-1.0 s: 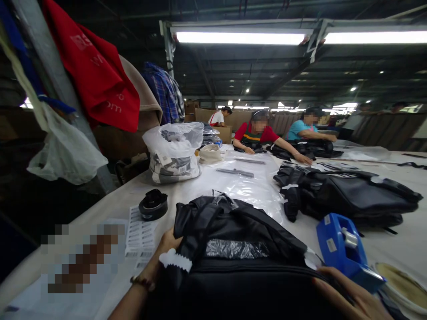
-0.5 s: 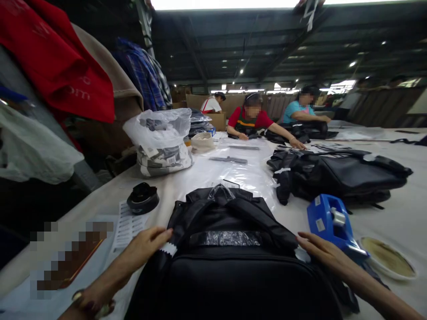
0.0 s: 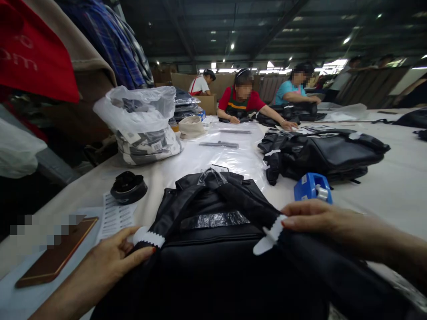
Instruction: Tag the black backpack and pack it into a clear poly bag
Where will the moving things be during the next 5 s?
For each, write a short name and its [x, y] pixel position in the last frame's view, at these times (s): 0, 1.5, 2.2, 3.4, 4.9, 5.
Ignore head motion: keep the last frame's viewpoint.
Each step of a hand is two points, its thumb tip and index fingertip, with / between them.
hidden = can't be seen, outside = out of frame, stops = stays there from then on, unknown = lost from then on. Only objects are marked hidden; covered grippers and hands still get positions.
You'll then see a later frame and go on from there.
black backpack: [217, 258] [183, 260] [212, 195] [188, 174] [183, 169] [183, 169]
bunch of paper hang tags: [220, 169] [220, 169] [220, 169] [192, 150] [202, 174] [203, 174]
left hand: [149, 243]/[141, 227] [174, 249]/[186, 224] [205, 187]/[199, 180] [204, 183]/[202, 178] [198, 181]/[197, 176] [197, 181]/[196, 176]
right hand: [279, 220]/[277, 226] [232, 202]/[223, 189] [225, 219]/[219, 212] [198, 152]/[203, 157] [216, 172]/[213, 169] [217, 175]/[213, 169]

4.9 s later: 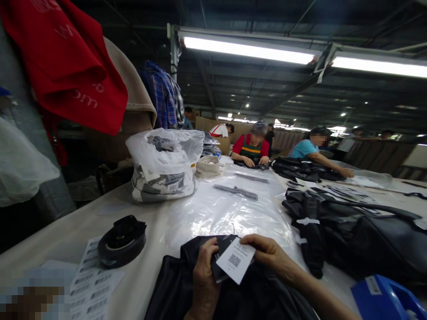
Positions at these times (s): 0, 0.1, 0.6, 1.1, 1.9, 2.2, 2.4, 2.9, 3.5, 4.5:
black backpack: [230, 293] [230, 293] [230, 293] [230, 293] [230, 293] [230, 293] [230, 293] [231, 315] outside outside
bunch of paper hang tags: [233, 259] [233, 258] [233, 257] [233, 250] [228, 260] [232, 257] [234, 249] [235, 270] [236, 286] [233, 273]
right hand: [248, 254]/[242, 245] [250, 259]/[241, 244] [236, 271]/[231, 243] [256, 234]/[250, 250] [235, 268]/[231, 240] [228, 281]/[229, 242] [243, 269]/[230, 244] [252, 291]/[231, 272] [253, 307]/[238, 279] [240, 282]/[229, 263]

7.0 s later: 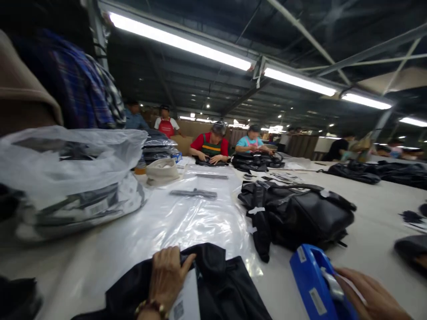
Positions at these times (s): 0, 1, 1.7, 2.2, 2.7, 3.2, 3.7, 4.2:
black backpack: [193, 293] [168, 285] [167, 284] [170, 282] [179, 279] outside stops
bunch of paper hang tags: [186, 298] [191, 292] [191, 292] [192, 291] [180, 301] stops
clear poly bag: [187, 218] [187, 218] [183, 222] [183, 224] [183, 225] [181, 230] [177, 234] [180, 234]
left hand: [189, 254]/[179, 261] [189, 259]/[181, 269] [188, 256]/[180, 268] [184, 256]/[180, 263] [171, 256]/[170, 239] [125, 254]/[110, 258] unknown
right hand: [341, 286]/[331, 274] [190, 234]/[188, 225] [193, 218]/[195, 226] [182, 241]/[192, 235] [181, 261]/[181, 257] [194, 274]/[184, 268] [213, 265]/[204, 266] [240, 259]/[234, 263]

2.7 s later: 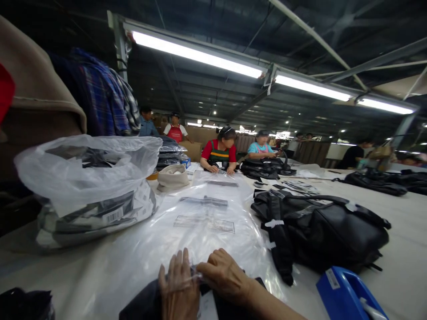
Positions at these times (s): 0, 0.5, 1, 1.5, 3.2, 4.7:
black backpack: [204, 302] outside outside outside outside outside
bunch of paper hang tags: [207, 307] [207, 307] [207, 307] [207, 307] [207, 307] [198, 307]
clear poly bag: [200, 236] [199, 241] [196, 244] [197, 244] [206, 284] [196, 297]
left hand: [190, 270]/[188, 251] [144, 266]/[128, 267] unknown
right hand: [201, 278]/[200, 273] [216, 295]/[205, 287] [235, 285]/[225, 286] [264, 280]/[256, 283] unknown

